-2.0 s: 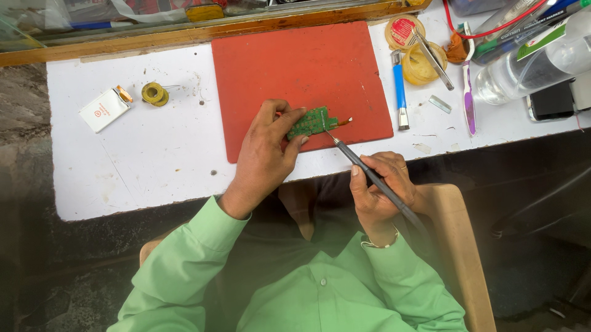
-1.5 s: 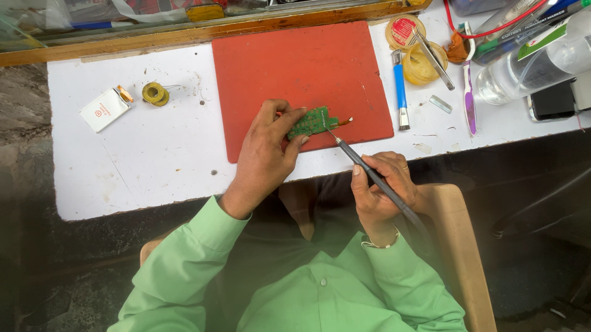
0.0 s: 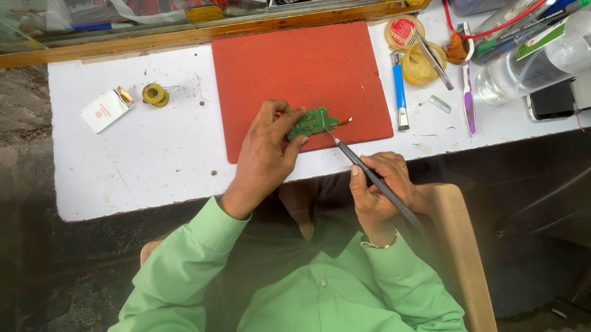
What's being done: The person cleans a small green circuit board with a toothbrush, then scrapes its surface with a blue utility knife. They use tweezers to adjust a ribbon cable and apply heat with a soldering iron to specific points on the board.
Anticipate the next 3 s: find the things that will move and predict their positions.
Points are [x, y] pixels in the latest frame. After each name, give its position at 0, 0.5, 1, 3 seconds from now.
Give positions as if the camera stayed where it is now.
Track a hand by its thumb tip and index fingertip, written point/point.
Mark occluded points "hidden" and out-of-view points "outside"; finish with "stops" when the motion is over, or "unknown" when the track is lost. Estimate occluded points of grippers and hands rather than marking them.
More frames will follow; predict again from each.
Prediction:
black-handled soldering iron: [368, 172] [366, 173] [400, 161] hidden
small green circuit board with ribbon cable: [309, 122] [309, 123] [309, 122] [293, 118]
left hand: [304, 139]/[302, 111] [303, 140]/[301, 111] [302, 137]/[301, 109] [283, 131]/[284, 106]
right hand: [355, 165]/[364, 159] [353, 165]/[363, 159] [392, 159]/[401, 150] outside

